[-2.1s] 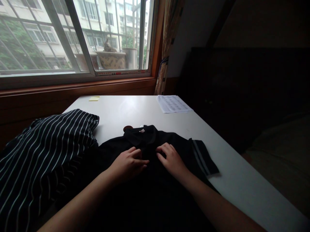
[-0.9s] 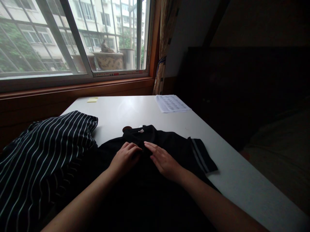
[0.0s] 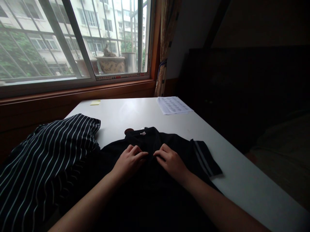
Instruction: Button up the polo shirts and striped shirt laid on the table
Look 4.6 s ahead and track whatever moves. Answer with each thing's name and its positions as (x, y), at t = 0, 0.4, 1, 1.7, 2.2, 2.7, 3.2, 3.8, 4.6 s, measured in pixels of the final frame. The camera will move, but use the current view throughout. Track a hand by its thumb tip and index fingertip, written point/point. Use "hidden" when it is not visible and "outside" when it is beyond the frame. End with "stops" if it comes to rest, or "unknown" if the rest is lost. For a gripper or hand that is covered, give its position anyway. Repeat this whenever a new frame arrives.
left hand: (143, 159)/(149, 154) (145, 162)/(152, 157) (145, 157)/(147, 154) (144, 155)/(146, 154) (145, 155)/(144, 151) (145, 154)/(143, 152) stops
right hand: (158, 156)/(154, 156) (160, 156)/(157, 156) (159, 156)/(157, 156) (155, 154)/(151, 153) (151, 154)/(152, 156) (153, 151)/(155, 146) (149, 155)/(149, 147) (149, 155)/(149, 145) (151, 154)/(148, 149)

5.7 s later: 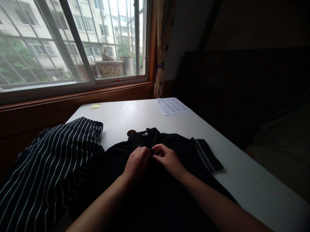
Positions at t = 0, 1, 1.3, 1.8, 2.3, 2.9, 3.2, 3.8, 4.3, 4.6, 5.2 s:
right hand: (154, 156)/(152, 150) (154, 153)/(155, 151) (155, 153)/(154, 151) (154, 155)/(151, 153) (151, 159)/(153, 154) stops

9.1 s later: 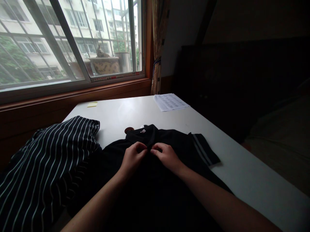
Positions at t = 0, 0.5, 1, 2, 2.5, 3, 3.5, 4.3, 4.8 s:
left hand: (146, 150)/(147, 148) (144, 149)/(143, 147) (144, 152)/(147, 152) (140, 153)/(144, 151) (143, 155)/(147, 155) (139, 153)/(147, 152) (139, 152)/(145, 149) stops
right hand: (152, 150)/(152, 152) (154, 149)/(152, 148) (150, 156)/(148, 149) (150, 156)/(149, 148) stops

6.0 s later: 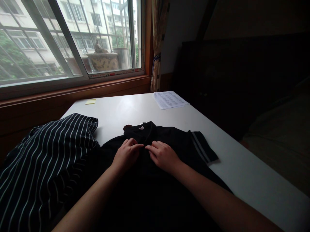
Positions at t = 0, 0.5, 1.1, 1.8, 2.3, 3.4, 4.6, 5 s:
left hand: (137, 150)/(145, 146) (137, 149)/(144, 146) (137, 149)/(144, 146) (136, 149)/(140, 142) (141, 153)/(141, 140) (139, 151)/(143, 144) (142, 140)/(147, 136) (141, 139)/(144, 137)
right hand: (151, 152)/(146, 149) (150, 152)/(146, 149) (150, 153)/(144, 147) (148, 171)/(143, 147) (147, 158)/(147, 148) (149, 142)/(146, 142) (153, 140)/(151, 139) (152, 140)/(151, 139)

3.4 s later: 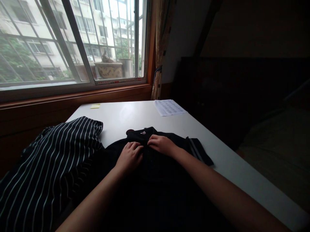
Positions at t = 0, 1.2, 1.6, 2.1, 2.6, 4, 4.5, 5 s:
black polo shirt with striped cuffs: (149, 181) (154, 177) (153, 175) (151, 173) stops
left hand: (141, 154)/(145, 147) (144, 143)/(148, 140) (143, 143)/(146, 141) (141, 141)/(143, 141) (141, 143)/(143, 142) (146, 143)/(147, 142) (144, 144)/(147, 143) (147, 144)/(148, 144)
right hand: (151, 146)/(147, 146) (154, 144)/(152, 143) (154, 144)/(152, 143) (155, 141)/(154, 134) (155, 139)/(153, 134) (153, 143)/(148, 142) stops

